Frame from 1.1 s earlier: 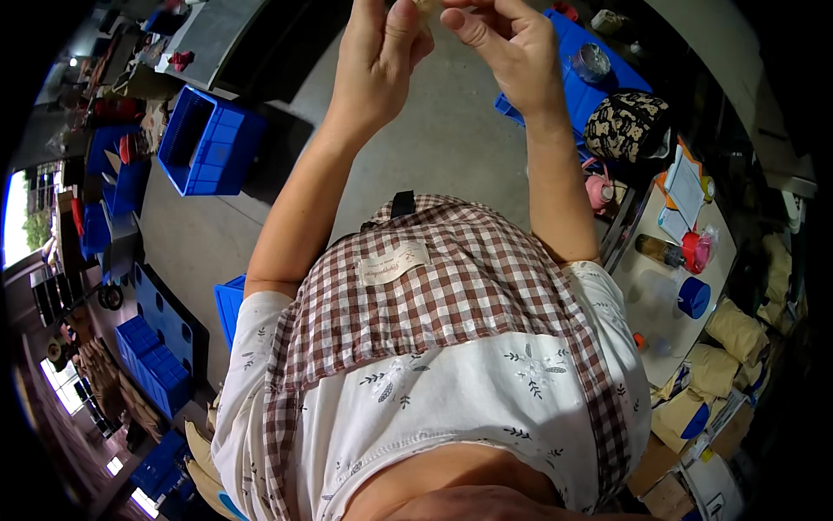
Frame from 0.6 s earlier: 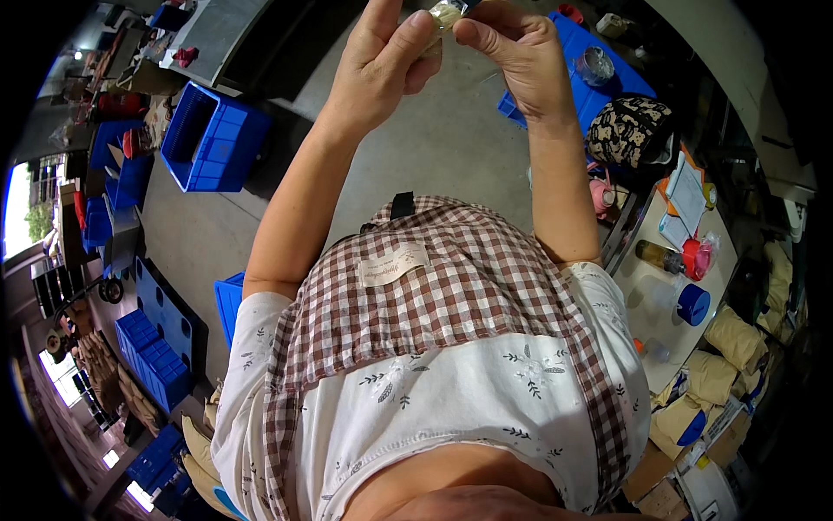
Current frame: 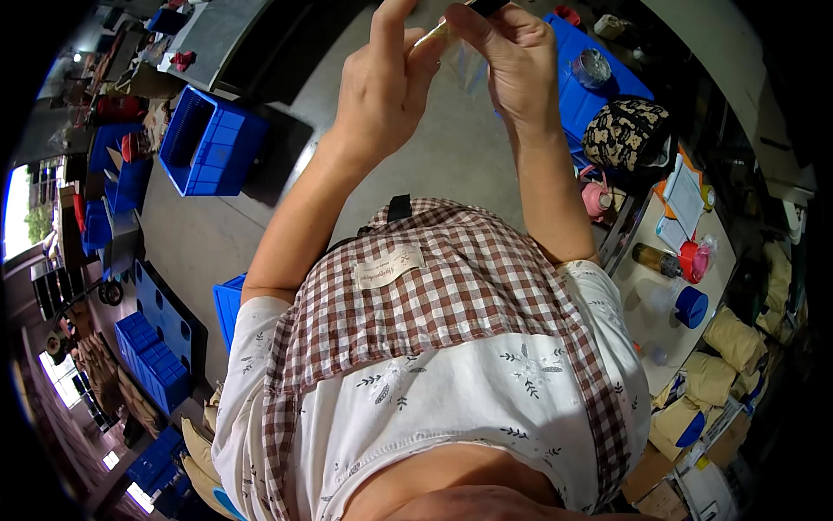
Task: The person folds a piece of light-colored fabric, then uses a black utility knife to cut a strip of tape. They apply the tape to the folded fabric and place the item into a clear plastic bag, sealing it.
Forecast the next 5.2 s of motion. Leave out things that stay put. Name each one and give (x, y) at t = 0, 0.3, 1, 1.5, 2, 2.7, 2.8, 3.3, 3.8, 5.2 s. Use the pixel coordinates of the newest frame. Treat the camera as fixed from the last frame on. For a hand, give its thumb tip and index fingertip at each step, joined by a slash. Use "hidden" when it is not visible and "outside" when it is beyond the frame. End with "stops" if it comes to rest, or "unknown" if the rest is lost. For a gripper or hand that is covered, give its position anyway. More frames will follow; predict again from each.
black utility knife with tape-wrapped handle: (449, 29) (436, 13) (438, 20) (447, 28) (416, 30) (405, 21) (394, 29) (406, 32) (366, 20) (401, 30)
clear plastic piece: (469, 63) (465, 67) (456, 80) (445, 87) (430, 69) (418, 69) (419, 73) (425, 79) (395, 69) (425, 55)
left hand: (430, 37)/outside (410, 29)/outside (395, 31)/outside (402, 34)/outside (386, 45)/outside (393, 42)/(395, 16) (399, 45)/(399, 21) (404, 49)/(406, 42) (351, 24)/(372, 39) (356, 31)/(410, 15)
right hand: (450, 15)/(441, 8) (462, 16)/(447, 1) (449, 32)/outside (450, 51)/(429, 15) (456, 31)/(444, 16) (418, 48)/(419, 32) (413, 50)/(414, 36) (411, 43)/(422, 23) (389, 53)/(394, 42) (408, 28)/(395, 11)

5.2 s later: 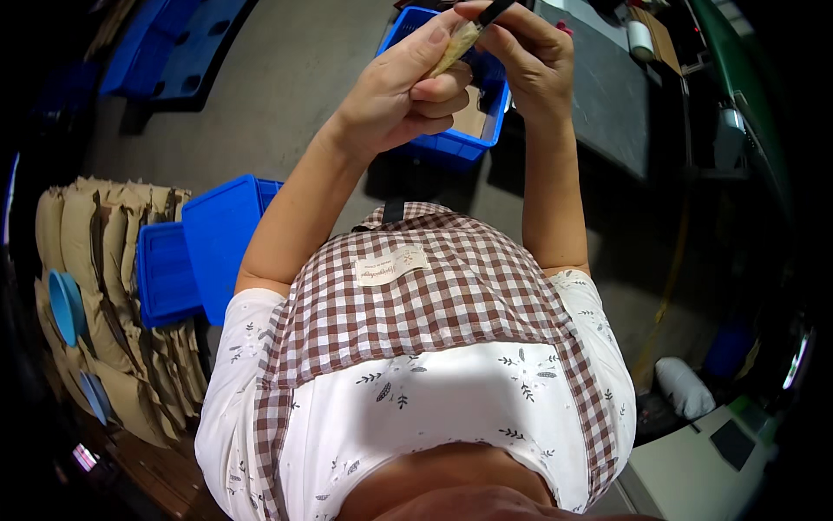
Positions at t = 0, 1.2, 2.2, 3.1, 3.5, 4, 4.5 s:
black utility knife with tape-wrapped handle: (470, 31) outside outside (455, 46) (440, 37) (466, 52) (434, 25)
clear plastic piece: (484, 59) outside (385, 16) hidden hidden hidden hidden
left hand: (432, 23)/(477, 20) outside (348, 6)/outside (453, 49)/(436, 4) (447, 40)/(409, 1) (464, 49)/(436, 7) (439, 44)/(395, 0)
right hand: (474, 31)/(464, 13) outside outside (475, 40)/(476, 22) (452, 68)/(458, 51) (488, 45)/(472, 55) (446, 54)/(463, 31)

